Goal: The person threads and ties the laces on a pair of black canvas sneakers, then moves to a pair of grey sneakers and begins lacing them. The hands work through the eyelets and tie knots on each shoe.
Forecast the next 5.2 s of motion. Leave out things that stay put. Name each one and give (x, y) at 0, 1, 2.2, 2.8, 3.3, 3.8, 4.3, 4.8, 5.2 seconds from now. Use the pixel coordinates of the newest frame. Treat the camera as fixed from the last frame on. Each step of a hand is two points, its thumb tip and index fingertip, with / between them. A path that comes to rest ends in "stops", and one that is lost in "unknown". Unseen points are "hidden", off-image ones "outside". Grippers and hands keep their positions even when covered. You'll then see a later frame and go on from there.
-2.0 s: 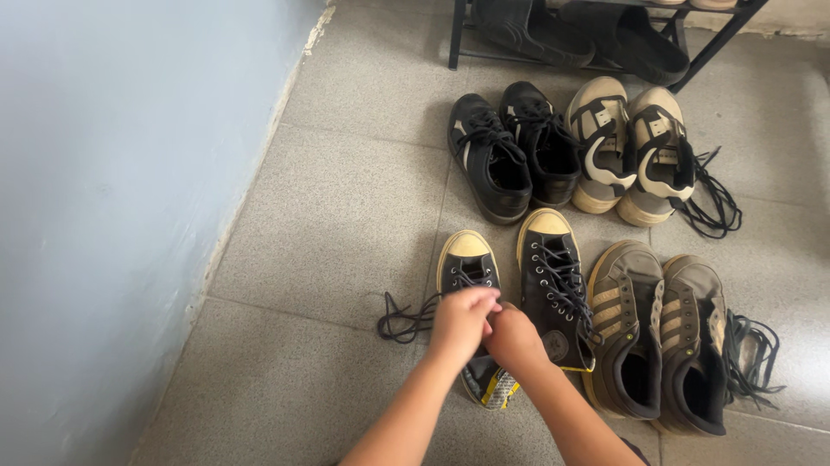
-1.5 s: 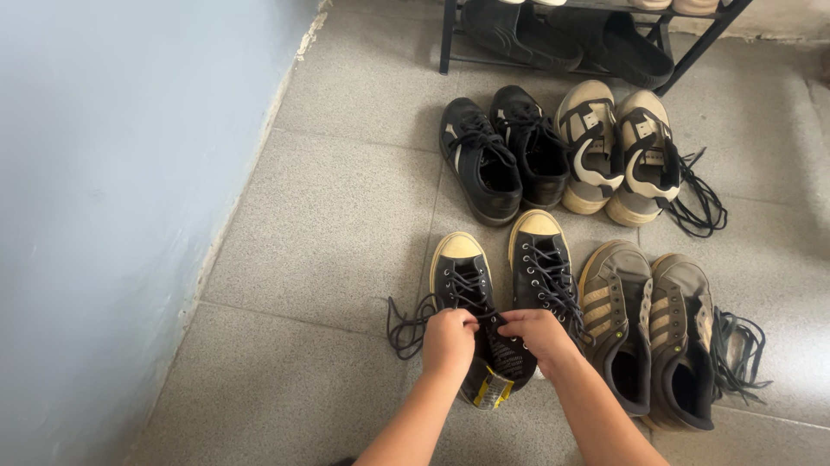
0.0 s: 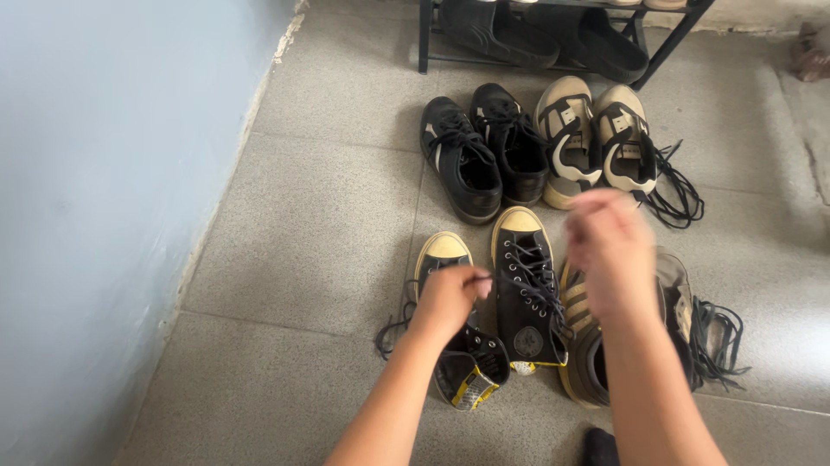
dark shoelace of the canvas sneaker: (477, 287) (456, 298) (443, 287) (425, 280) (420, 335) (431, 318) (440, 293) (428, 317) (428, 317)
left hand: (493, 282)/(491, 270) (436, 336)/(442, 328) (422, 279)/(422, 274) (411, 271)/(435, 266) (381, 377)/(377, 383) (396, 318)/(394, 312) (422, 243)/(423, 240) (483, 327)/(487, 332) (479, 328)/(488, 326)
right hand: (585, 208)/(580, 206) (491, 300)/(481, 287) (440, 314)/(441, 297) (424, 242)/(416, 239) (433, 279)/(427, 267) (461, 333)/(476, 322) (495, 334)/(485, 329) (506, 332)/(491, 327) (500, 328)/(492, 332)

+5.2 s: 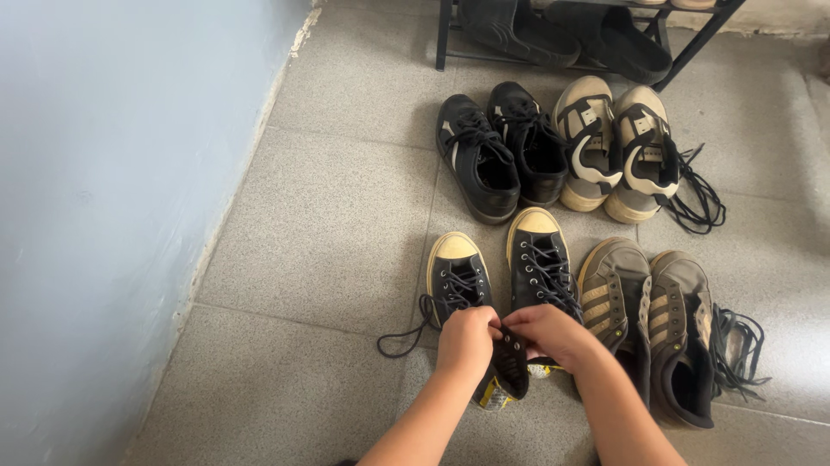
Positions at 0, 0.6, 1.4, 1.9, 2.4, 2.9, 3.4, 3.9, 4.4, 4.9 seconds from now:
dark shoelace of the canvas sneaker: (436, 315) (492, 292) (491, 296) (467, 313) (473, 306) (457, 299) (444, 296) (442, 298) (422, 298) (395, 307)
left hand: (488, 328)/(496, 326) (504, 307)/(502, 307) (463, 343)/(460, 335) (350, 346)/(351, 351) (372, 288)/(357, 308) (453, 338)/(454, 325) (440, 337)/(448, 329) (435, 333)/(445, 327) (390, 218)/(399, 216) (399, 289)/(390, 314)
right hand: (508, 328)/(499, 331) (602, 219)/(593, 219) (524, 281)/(512, 283) (554, 259)/(544, 261) (565, 252)/(555, 254) (606, 216)/(599, 197) (459, 331)/(459, 327) (454, 333)/(459, 319) (434, 323)/(430, 317) (410, 312)/(398, 309)

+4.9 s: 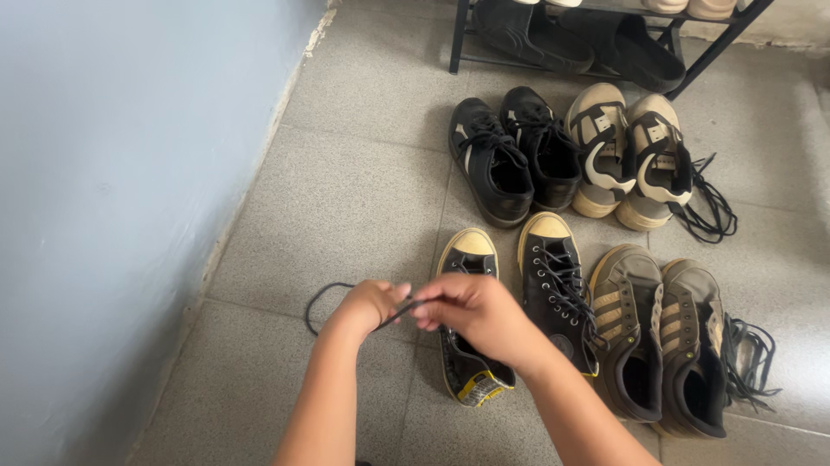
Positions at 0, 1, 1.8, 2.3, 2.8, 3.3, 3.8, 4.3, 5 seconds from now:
dark shoelace of the canvas sneaker: (407, 307) (461, 307) (466, 293) (457, 305) (453, 307) (454, 306) (453, 306) (451, 306) (498, 311)
left hand: (410, 289)/(400, 313) (472, 275)/(475, 292) (462, 281)/(454, 270) (476, 270)/(490, 263) (488, 334)/(485, 334) (497, 338)/(497, 339) (498, 331)/(494, 340) (486, 334)/(488, 336) (495, 300)/(505, 283)
right hand: (426, 312)/(414, 308) (473, 253)/(462, 294) (551, 239)/(538, 247) (477, 327)/(486, 313) (513, 342)/(499, 338) (516, 339)/(500, 337) (523, 326)/(503, 334) (512, 337)/(499, 335) (566, 269)/(564, 271)

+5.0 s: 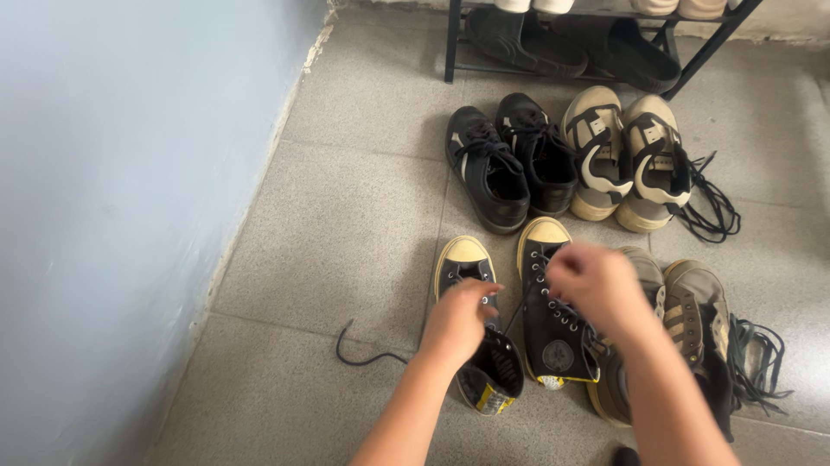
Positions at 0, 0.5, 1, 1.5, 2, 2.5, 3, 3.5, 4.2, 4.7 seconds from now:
dark shoelace of the canvas sneaker: (490, 318) (484, 322) (470, 321) (457, 317) (454, 316) (454, 316) (454, 315) (411, 327) (453, 318) (460, 309)
left hand: (487, 307)/(497, 289) (476, 276)/(473, 278) (453, 352)/(452, 316) (442, 363)/(437, 354) (436, 360)/(445, 351) (440, 356)/(445, 346) (438, 355)/(441, 349) (349, 261)/(359, 262) (370, 287)/(359, 284) (458, 283)/(478, 251)
right hand: (555, 273)/(554, 276) (761, 190)/(757, 207) (586, 233)/(567, 225) (471, 329)/(466, 321) (457, 351)/(460, 346) (452, 357)/(457, 344) (457, 357)/(454, 349) (436, 328)/(443, 323) (525, 212)/(509, 234) (482, 272)/(471, 300)

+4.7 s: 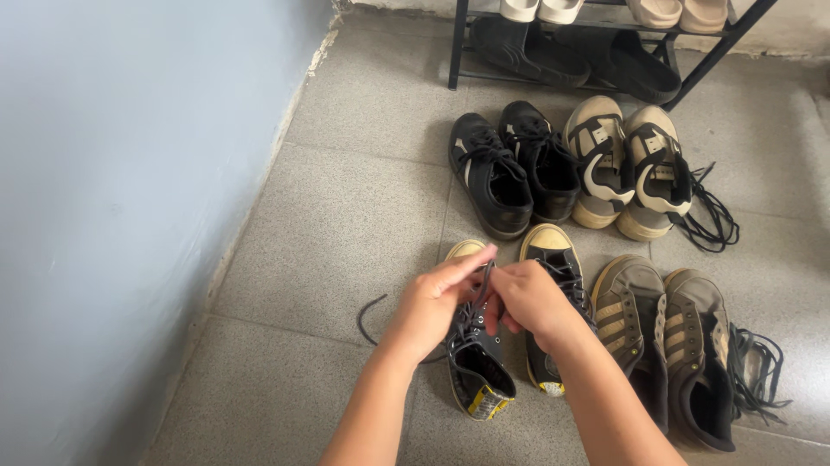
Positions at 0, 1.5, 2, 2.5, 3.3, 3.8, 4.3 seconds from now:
dark shoelace of the canvas sneaker: (469, 311) (462, 316) (462, 311) (489, 333) (477, 328) (469, 310) (471, 303)
left hand: (469, 285)/(490, 254) (493, 344)/(487, 347) (500, 340)/(490, 332) (450, 346)/(438, 349) (429, 318)/(431, 329) (433, 287)/(432, 284) (472, 293)/(470, 296)
right hand: (492, 275)/(481, 302) (510, 353)/(500, 349) (507, 351)/(502, 347) (698, 186)/(693, 190) (594, 245)/(601, 219) (491, 312)/(482, 310) (484, 304)/(478, 308)

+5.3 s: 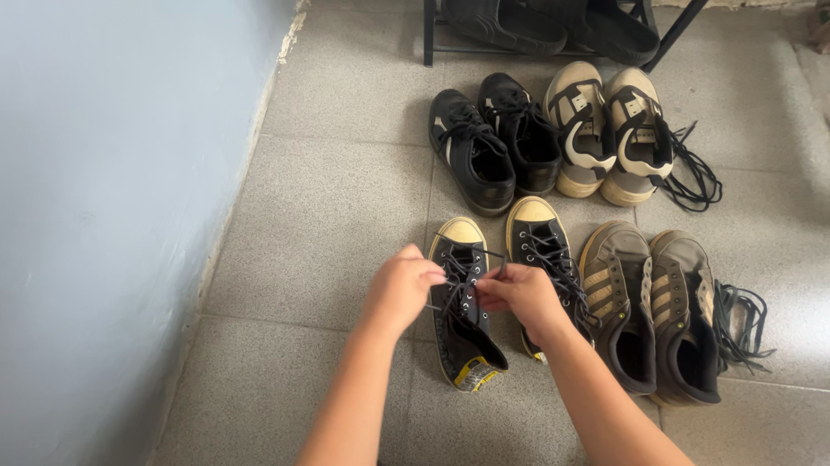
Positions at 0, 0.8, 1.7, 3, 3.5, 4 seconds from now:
left hand: (440, 277)/(439, 276) (427, 271)/(438, 275) (455, 295)/(472, 266) (461, 293)/(466, 283) (428, 286)/(433, 287) (495, 338)/(443, 296)
right hand: (483, 282)/(481, 285) (478, 315)/(476, 313) (471, 285)/(460, 283) (476, 303)/(474, 294) (485, 305)/(492, 296) (533, 319)/(573, 267)

